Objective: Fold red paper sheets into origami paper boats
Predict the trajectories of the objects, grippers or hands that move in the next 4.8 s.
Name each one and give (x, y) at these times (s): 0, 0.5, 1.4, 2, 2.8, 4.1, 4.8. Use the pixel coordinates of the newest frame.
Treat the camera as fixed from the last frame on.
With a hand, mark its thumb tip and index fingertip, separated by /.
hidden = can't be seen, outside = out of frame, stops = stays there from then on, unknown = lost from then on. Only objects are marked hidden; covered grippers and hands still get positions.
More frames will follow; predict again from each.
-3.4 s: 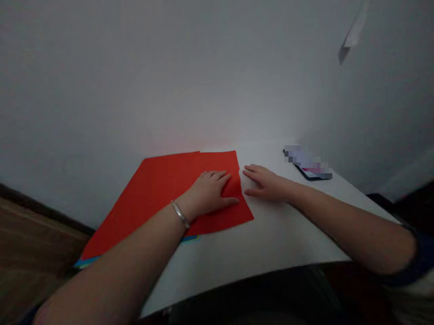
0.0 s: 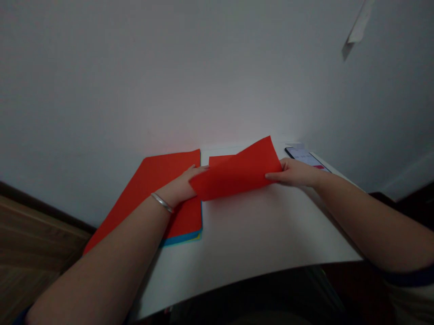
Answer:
red paper sheet: (240, 175) (243, 175) (248, 183) (249, 188) (248, 189) (245, 184) (245, 182)
left hand: (214, 176)/(222, 170) (207, 163)/(207, 160) (221, 188)/(217, 167) (222, 185)/(212, 172) (219, 176)/(211, 177) (214, 163)/(205, 168) (214, 162)/(215, 156)
right hand: (264, 179)/(270, 184) (261, 173)/(265, 176) (264, 169)/(266, 154) (264, 169)/(268, 165) (264, 167)/(267, 168) (262, 162)/(263, 159) (265, 157)/(262, 154)

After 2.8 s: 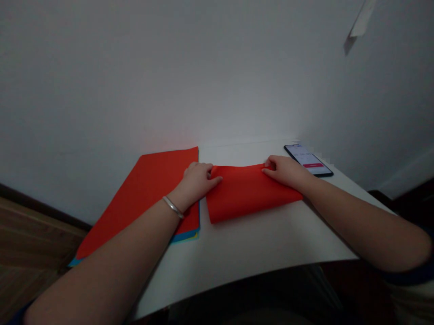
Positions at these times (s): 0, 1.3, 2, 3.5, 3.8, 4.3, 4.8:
red paper sheet: (248, 191) (245, 186) (245, 185) (244, 185) (244, 185) (246, 185) (243, 181)
left hand: (221, 178)/(212, 180) (215, 166)/(207, 171) (216, 165)/(217, 159) (210, 160)/(216, 157) (210, 162)/(216, 159) (213, 170)/(218, 168) (210, 166)/(219, 163)
right hand: (264, 170)/(267, 170) (261, 165)/(262, 162) (265, 161)/(262, 158) (264, 163)/(260, 158) (266, 162)/(264, 159) (266, 163)/(261, 162) (265, 162)/(259, 163)

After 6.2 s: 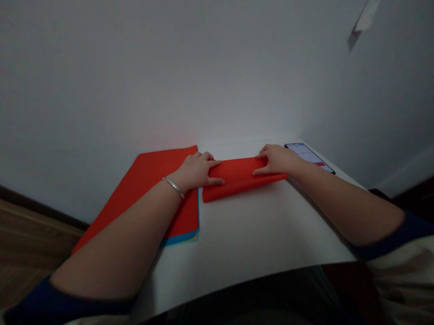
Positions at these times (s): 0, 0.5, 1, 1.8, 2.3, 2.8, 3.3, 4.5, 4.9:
left hand: (224, 181)/(221, 162) (224, 183)/(227, 168) (233, 185)/(230, 170) (230, 180)/(231, 167) (232, 182)/(230, 167) (234, 183)/(230, 165) (232, 176)/(225, 162) (218, 155)/(215, 155) (215, 154)/(214, 154)
right hand: (253, 173)/(257, 161) (256, 177)/(256, 160) (255, 166)/(256, 159) (265, 157)/(258, 158) (255, 160)/(257, 165) (242, 176)/(239, 166) (235, 181)/(241, 166) (238, 177)/(240, 162) (245, 165)/(245, 148)

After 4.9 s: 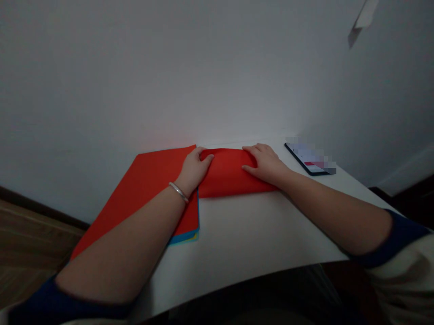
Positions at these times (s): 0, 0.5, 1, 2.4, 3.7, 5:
left hand: (212, 155)/(211, 155) (211, 155)/(211, 152) (210, 156)/(213, 151) (223, 170)/(216, 167) (233, 188)/(229, 168) (228, 200)/(227, 167)
right hand: (243, 166)/(243, 148) (251, 152)/(256, 151) (252, 153)/(251, 150) (247, 167)/(249, 160) (244, 184)/(239, 172) (252, 195)/(257, 178)

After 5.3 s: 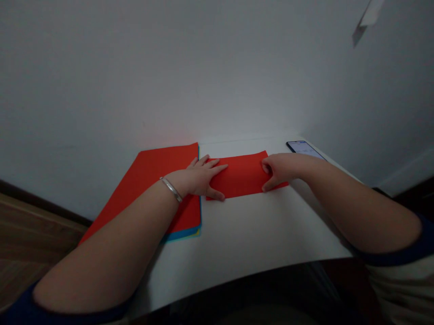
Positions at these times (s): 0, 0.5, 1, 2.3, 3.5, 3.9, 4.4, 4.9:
red paper sheet: (243, 176) (244, 175) (242, 173) (242, 172) (242, 171) (242, 169) (242, 162) (240, 161)
left hand: (224, 200)/(226, 166) (218, 203)/(223, 169) (238, 178)/(232, 164) (225, 193)/(226, 166) (233, 193)/(226, 167) (244, 189)/(242, 171) (240, 181)/(236, 179) (226, 172)/(224, 175)
right hand: (263, 191)/(270, 177) (272, 190)/(275, 180) (242, 171)/(238, 162) (265, 187)/(252, 161) (260, 188)/(252, 165) (247, 186)/(238, 170) (246, 177)/(248, 178) (255, 175)/(259, 173)

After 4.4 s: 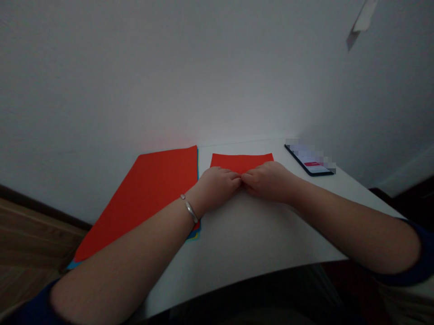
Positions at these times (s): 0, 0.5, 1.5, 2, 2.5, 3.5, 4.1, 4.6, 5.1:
red paper sheet: (243, 168) (241, 167) (248, 173) (246, 177) (245, 179) (240, 174) stops
left hand: (241, 187)/(237, 185) (227, 178)/(224, 181) (234, 185)/(224, 193) (240, 188)/(223, 193) (226, 176)/(222, 156) (220, 164)/(223, 150) (218, 160)/(224, 154) (216, 157)/(223, 155) (221, 160)/(224, 157)
right hand: (246, 183)/(248, 184) (256, 181)/(260, 179) (261, 174)/(266, 179) (251, 172)/(249, 170) unknown

